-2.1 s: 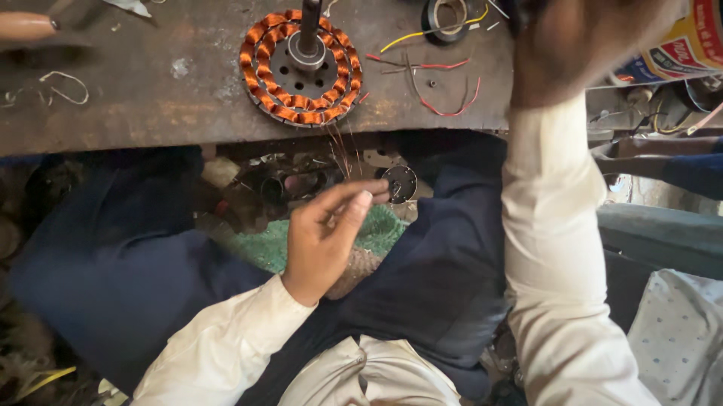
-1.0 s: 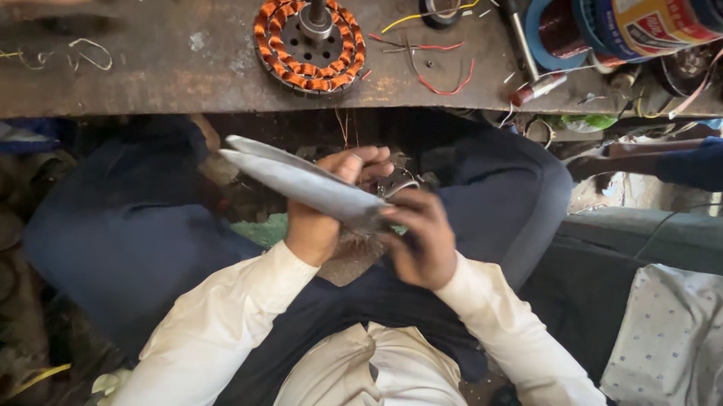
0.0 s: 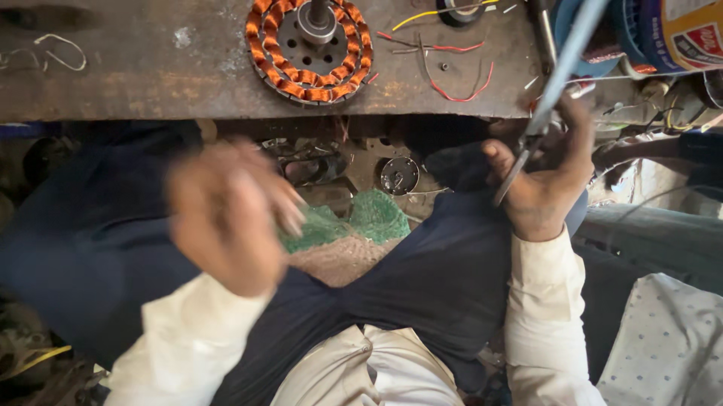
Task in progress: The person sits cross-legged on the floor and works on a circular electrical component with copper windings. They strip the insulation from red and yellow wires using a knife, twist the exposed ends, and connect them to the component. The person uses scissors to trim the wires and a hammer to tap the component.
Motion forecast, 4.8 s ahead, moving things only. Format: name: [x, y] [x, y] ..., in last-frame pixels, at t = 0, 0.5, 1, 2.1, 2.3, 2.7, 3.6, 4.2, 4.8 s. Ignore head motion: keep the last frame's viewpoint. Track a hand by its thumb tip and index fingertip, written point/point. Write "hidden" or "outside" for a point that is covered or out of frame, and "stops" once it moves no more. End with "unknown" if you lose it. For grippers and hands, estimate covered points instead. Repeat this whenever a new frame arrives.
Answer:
large metal scissors: [548, 107] [515, 114] [495, 131] [456, 155] [457, 156] [458, 159] [463, 133] [486, 27] [434, 10]
left hand: [241, 192]/[260, 169] [319, 97]/[378, 117] [346, 164]/[363, 163] [355, 181]/[376, 189] [355, 182]/[377, 190] [360, 188]/[379, 193] [273, 103]/[284, 89] [284, 82]/[291, 38] [302, 101]/[297, 90]
right hand: [481, 149]/[553, 92] [479, 154]/[540, 115] [506, 166]/[538, 120] [499, 145]/[484, 134] [503, 146]/[483, 135] [506, 146]/[481, 137] [520, 145]/[498, 110] [491, 73]/[533, 15] [443, 59]/outside

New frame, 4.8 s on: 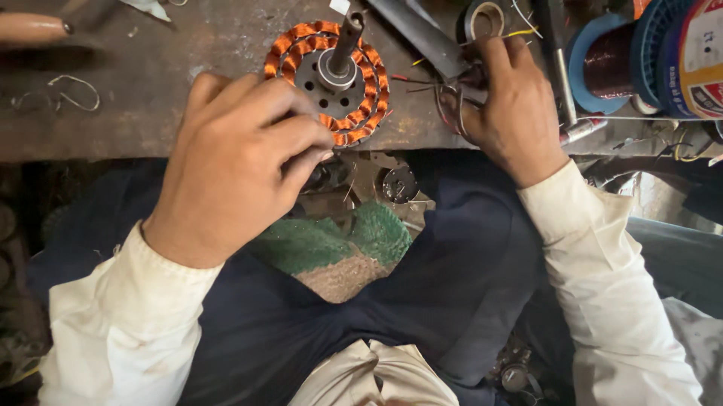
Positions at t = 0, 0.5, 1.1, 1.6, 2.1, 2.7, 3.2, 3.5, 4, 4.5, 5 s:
large metal scissors: [443, 56] [428, 61] stops
left hand: [322, 156]/[319, 148] [334, 154]/[323, 145] [309, 161]/[319, 116] [315, 153]/[316, 139] [318, 169]/[337, 150] [298, 116]/[286, 103] [298, 118]/[270, 79] [231, 91]/[203, 55] [303, 126]/[305, 76] [285, 104]/[277, 75] [278, 99]/[263, 78]
right hand: [451, 99]/[479, 44] [409, 136]/[412, 110] [353, 159]/[345, 135] [350, 165]/[342, 144] [355, 227]/[351, 210] [317, 127]/[317, 103] [327, 133]/[322, 116] [328, 129]/[322, 113] [325, 131]/[321, 112] [346, 127]/[320, 119] [349, 127]/[318, 115]

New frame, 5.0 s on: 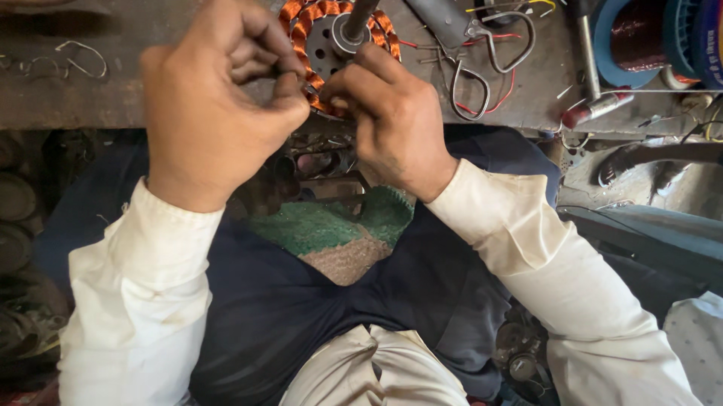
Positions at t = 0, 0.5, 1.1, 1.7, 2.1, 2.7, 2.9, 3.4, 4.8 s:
left hand: [291, 71]/[276, 46] [153, 41]/[136, 19] [301, 77]/[304, 41] [303, 101]/[315, 66] [319, 121]/[320, 107] [344, 209]/[349, 195] [336, 212]/[344, 198] [304, 137]/[296, 95] [358, 184]/[369, 147]
right hand: [363, 103]/[332, 90] [358, 101]/[343, 92] [349, 97]/[338, 89] [418, 139]/[401, 132] [403, 140]/[402, 111] [403, 183]/[401, 172] [401, 181]/[403, 170] [407, 103]/[408, 91] [409, 65]/[406, 64]

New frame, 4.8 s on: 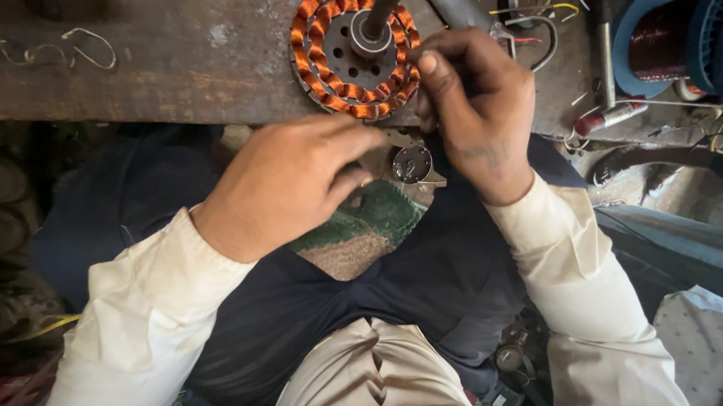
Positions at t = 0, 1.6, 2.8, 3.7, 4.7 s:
round stator with copper windings: [356, 55] hidden [373, 55] [369, 53] [399, 64]
right hand: [425, 56]/[421, 54] [412, 233]/[413, 228] [405, 216]/[407, 198] [402, 216]/[398, 190] [402, 101]/[438, 69]

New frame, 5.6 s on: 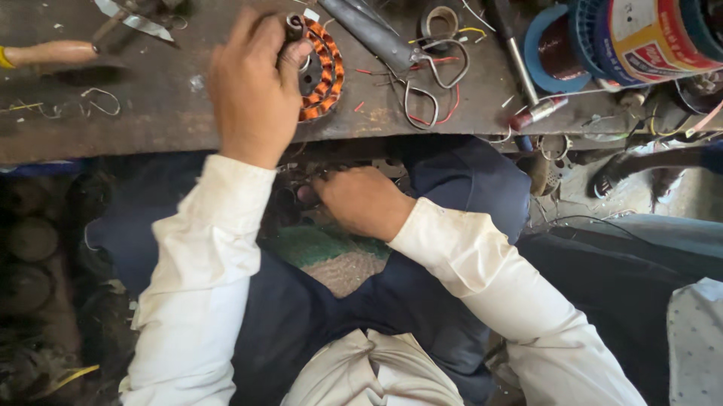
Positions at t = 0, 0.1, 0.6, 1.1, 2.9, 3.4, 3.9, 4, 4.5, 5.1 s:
left hand: [305, 44]/[287, 32] [300, 49]/[282, 30] [285, 42]/[257, 20] [244, 47]/[214, 15] unknown
right hand: [320, 208]/[322, 186] [321, 213]/[322, 188] [337, 202]/[343, 179] [358, 240]/[360, 217] [326, 26]/[322, 11] [333, 22]/[337, 23] [324, 18]/[323, 11] [320, 18]/[319, 9] [320, 16]/[316, 7] [323, 7]/outside

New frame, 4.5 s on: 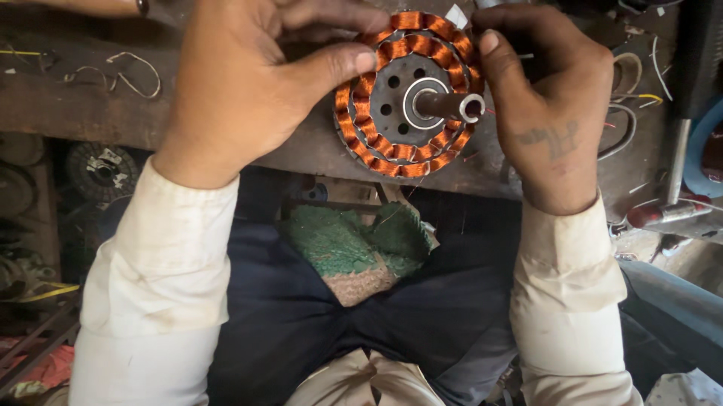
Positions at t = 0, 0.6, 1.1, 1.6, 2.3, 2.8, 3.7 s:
yellow wire piece: [644, 97] [644, 97] [644, 97] [644, 97] outside outside [688, 117]
left hand: [357, 50]/outside [336, 2]/outside outside outside [438, 170]/[427, 116] [284, 34]/outside [350, 38]/[338, 22]
right hand: [485, 35]/[481, 17] [493, 22]/[492, 5] [511, 26]/[512, 13] outside [676, 186]/[687, 175] [675, 122]/[675, 109] [497, 96]/[519, 64]

